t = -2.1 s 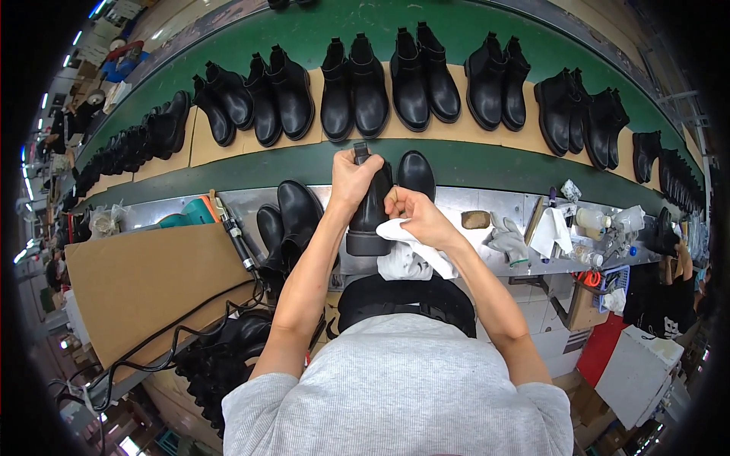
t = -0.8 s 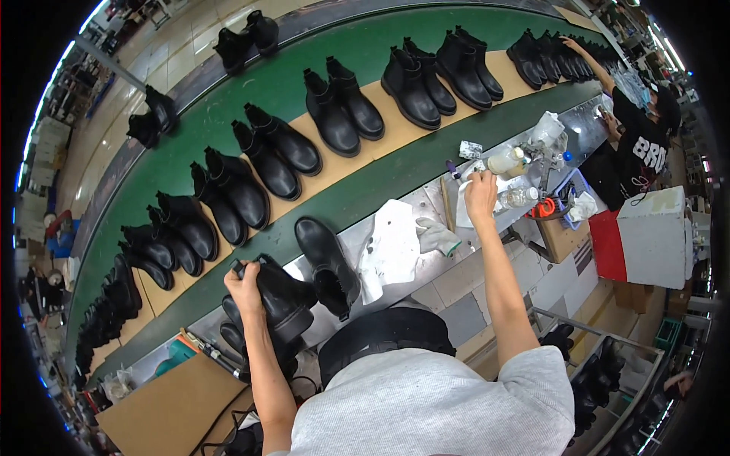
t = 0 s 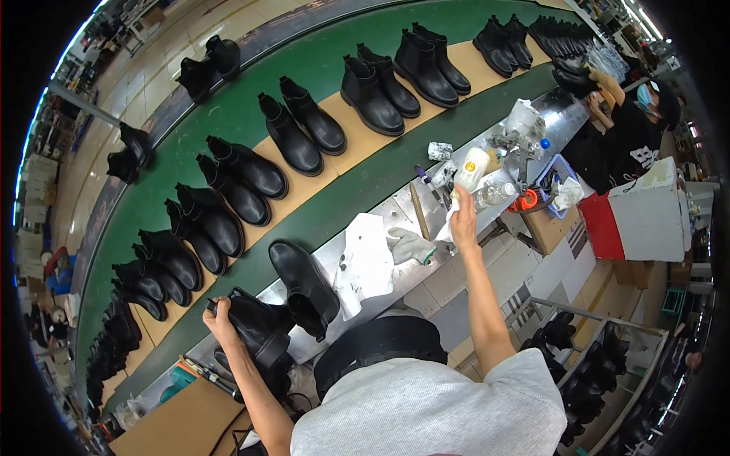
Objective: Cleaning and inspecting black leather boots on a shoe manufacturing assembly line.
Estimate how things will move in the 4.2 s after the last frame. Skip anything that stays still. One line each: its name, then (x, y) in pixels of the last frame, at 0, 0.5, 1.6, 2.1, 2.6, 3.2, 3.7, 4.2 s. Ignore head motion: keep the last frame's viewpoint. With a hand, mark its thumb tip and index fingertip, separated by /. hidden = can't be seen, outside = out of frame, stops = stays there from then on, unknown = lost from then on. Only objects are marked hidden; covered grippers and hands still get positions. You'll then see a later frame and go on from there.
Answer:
black leather ankle boot: (258, 327) (262, 319) (263, 321) (262, 315) (262, 312) (266, 312) (260, 310) (263, 317)
small white cloth: (453, 211) (458, 206) (289, 337) (279, 329) (288, 335) (293, 334) (275, 333) (298, 336)
plastic bottle of cream-colored liquid: (471, 169) (455, 170) (449, 193) stops
left hand: (224, 300)/(224, 303) (234, 285)/(233, 289) (242, 283)/(245, 295) (239, 278)/(243, 289) (238, 278)/(242, 288) (244, 276)/(248, 285) (236, 277)/(239, 280) (236, 286)/(240, 296)
right hand: (462, 207)/(461, 181) (451, 166)/(444, 169) (276, 330)/(273, 315) (266, 311)/(269, 308) (271, 320)/(272, 308) (279, 321)/(279, 311) (260, 307)/(269, 304) (280, 314)/(281, 309)

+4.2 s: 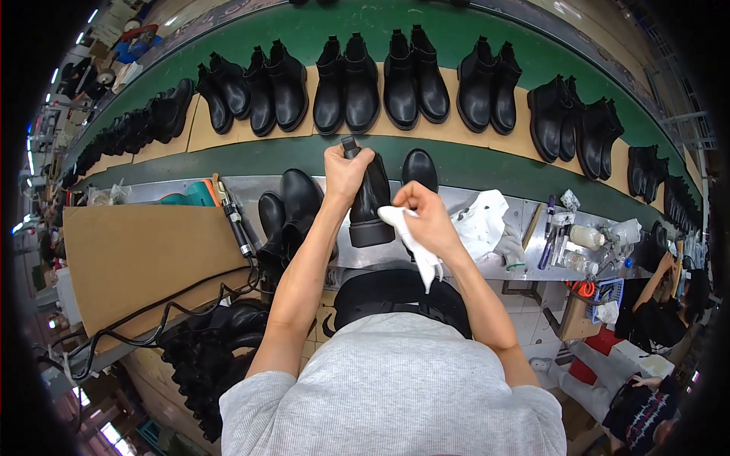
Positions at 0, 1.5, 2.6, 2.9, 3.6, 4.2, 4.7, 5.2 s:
black leather ankle boot: (370, 199) (373, 199) (370, 191) (369, 190) (373, 197) (366, 191) (353, 191) (348, 195)
small white cloth: (414, 242) (418, 234) (398, 229) (395, 222) (421, 239) (443, 254) (530, 252) (530, 254)
left hand: (370, 152)/(366, 163) (375, 151)/(370, 163) (376, 143)/(371, 156) (370, 141)/(367, 152) (373, 146)/(369, 156) (364, 146)/(362, 150) (347, 145)/(347, 147) (335, 149)/(335, 149)
right hand: (394, 209)/(397, 206) (394, 213)/(395, 207) (383, 200)/(394, 199) (389, 181)/(395, 190) (405, 212)/(368, 189) (436, 225)/(417, 220) (545, 224)/(540, 218) (541, 225)/(538, 222)

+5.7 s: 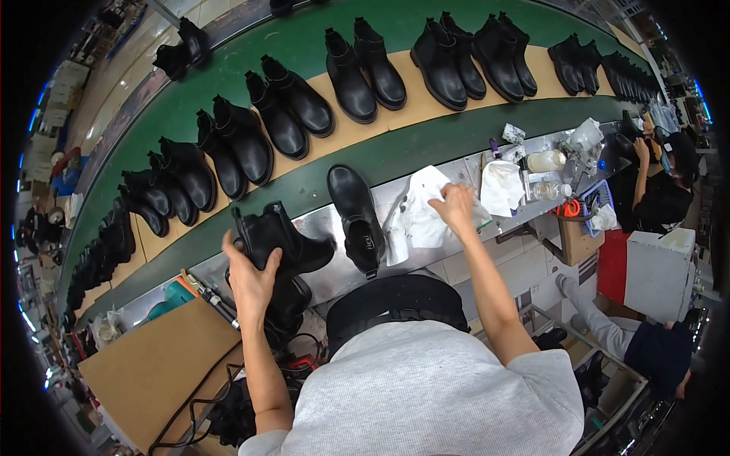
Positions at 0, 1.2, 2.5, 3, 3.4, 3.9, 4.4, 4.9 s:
black leather ankle boot: (279, 242) (281, 221) (327, 270) (336, 268) (339, 269) (341, 268) (344, 268) (348, 265)
large stained white cloth: (421, 211) (558, 230) (384, 278) (390, 275) (390, 277) (393, 272) (393, 285) (396, 272)
left hand: (281, 255)/(238, 233) (220, 237)/(221, 209) (304, 250)/(299, 233) (316, 244)/(311, 230) (320, 242)/(317, 231) (323, 242)/(318, 228) (328, 241)/(322, 229) (331, 238)/(325, 226)
right hand: (434, 202)/(448, 191) (543, 212)/(551, 197) (350, 250)/(325, 232) (356, 248)/(339, 235) (356, 251)/(342, 235) (356, 244)/(342, 234) (361, 256)/(346, 234) (362, 245)/(350, 231)

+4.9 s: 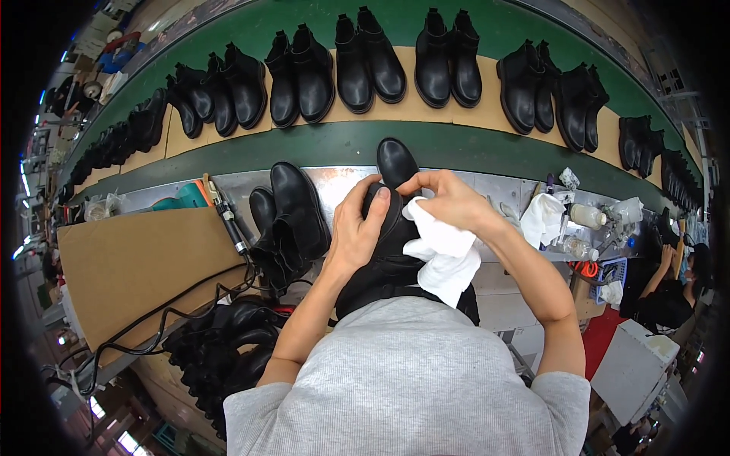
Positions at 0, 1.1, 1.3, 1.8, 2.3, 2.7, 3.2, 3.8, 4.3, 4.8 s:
black leather ankle boot: (388, 228) (394, 201) (388, 202) (388, 203) (389, 202) (389, 203) (391, 196) stops
large stained white cloth: (444, 251) (430, 260) (429, 253) (427, 256) (425, 248) (424, 254) (423, 249) (426, 231) (429, 236) (429, 239)
left hand: (384, 194)/(378, 182) (370, 211)/(352, 171) (371, 210)/(350, 173) (372, 209)/(353, 176) (375, 203)/(357, 173) (375, 203)/(360, 175) (367, 184)/(363, 170) (368, 174)/(367, 165) (375, 174)/(371, 167) (373, 179)/(369, 166)
right hand: (409, 214)/(400, 197) (414, 211)/(387, 180) (418, 207)/(385, 174) (414, 209)/(386, 180) (413, 203)/(388, 176) (413, 207)/(389, 178) (410, 208)/(387, 168) (411, 184)/(390, 160) (412, 183)/(392, 162) (414, 185)/(394, 165)

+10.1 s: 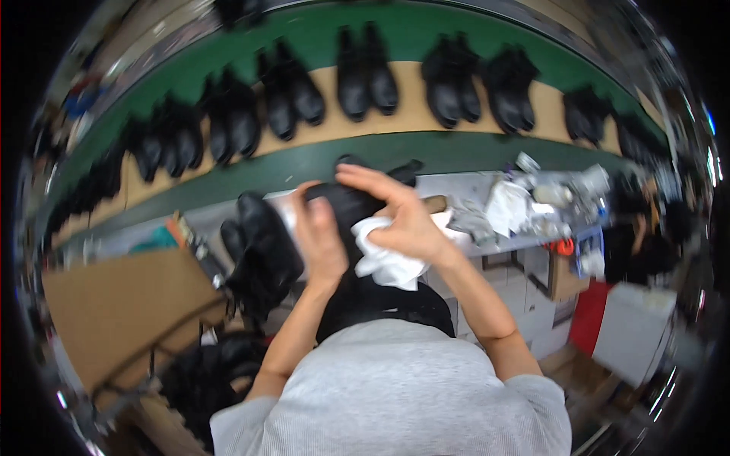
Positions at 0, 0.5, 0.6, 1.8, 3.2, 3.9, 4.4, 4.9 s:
black leather ankle boot: (354, 207) (441, 216) (447, 219) (447, 220) (447, 219) (439, 214) (428, 206) (428, 207)
large stained white cloth: (390, 255) (529, 245) (525, 240) (477, 274) (474, 273) (459, 267) (457, 254) (453, 248)
clear plastic bottle: (550, 226) (548, 230) (543, 225) (568, 225) stops
left hand: (315, 201)/(313, 184) (401, 186)/(398, 177) (413, 187)/(404, 178) (444, 235)/(411, 207) (444, 234)/(410, 205) (431, 226)/(407, 203) (415, 206)/(396, 194) (418, 210)/(400, 196)
right hand: (383, 227)/(351, 181) (559, 237)/(557, 230) (549, 230)/(549, 222) (467, 239)/(470, 208) (465, 237)/(468, 207) (455, 234)/(454, 202) (446, 219)/(447, 186) (448, 214)/(450, 191)

